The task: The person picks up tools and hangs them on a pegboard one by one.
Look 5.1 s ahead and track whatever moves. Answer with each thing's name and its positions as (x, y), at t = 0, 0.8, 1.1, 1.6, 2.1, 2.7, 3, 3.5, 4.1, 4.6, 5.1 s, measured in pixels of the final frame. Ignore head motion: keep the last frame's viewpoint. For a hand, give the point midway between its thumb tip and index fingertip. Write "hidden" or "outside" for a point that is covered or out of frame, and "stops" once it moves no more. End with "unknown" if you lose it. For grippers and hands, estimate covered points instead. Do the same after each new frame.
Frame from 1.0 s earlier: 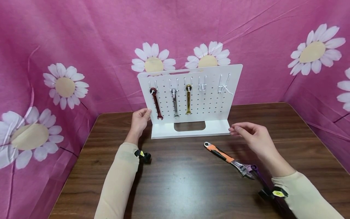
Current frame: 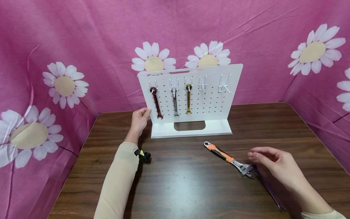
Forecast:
purple combination wrench: (267, 187) (267, 187) (267, 187) (267, 187) (267, 186) (266, 181) (261, 174) (244, 159) (229, 143) (219, 131) (212, 120)
right hand: (259, 154) (261, 172) (265, 174) (267, 176) (266, 180) (267, 174) (263, 166) (248, 152) (232, 137) (223, 126) (216, 115)

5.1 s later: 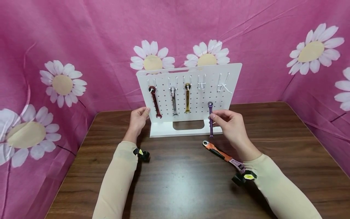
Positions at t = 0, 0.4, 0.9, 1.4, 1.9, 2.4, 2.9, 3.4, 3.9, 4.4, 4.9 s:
purple combination wrench: (211, 119) (206, 112) (204, 106) (202, 103) (202, 99) (200, 96) stops
right hand: (215, 114) (210, 105) (208, 99) (206, 97) (206, 93) (209, 95) (216, 106) (223, 121) (230, 137) (233, 151) (230, 158)

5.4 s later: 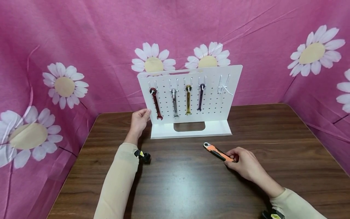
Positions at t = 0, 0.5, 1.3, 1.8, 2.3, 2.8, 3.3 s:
orange-handled adjustable wrench: (230, 161) (232, 157) (235, 145) (237, 130) (234, 119) (228, 115) (224, 110)
right hand: (231, 162) (234, 158) (239, 144) (241, 130) (237, 120) (232, 117) (228, 109)

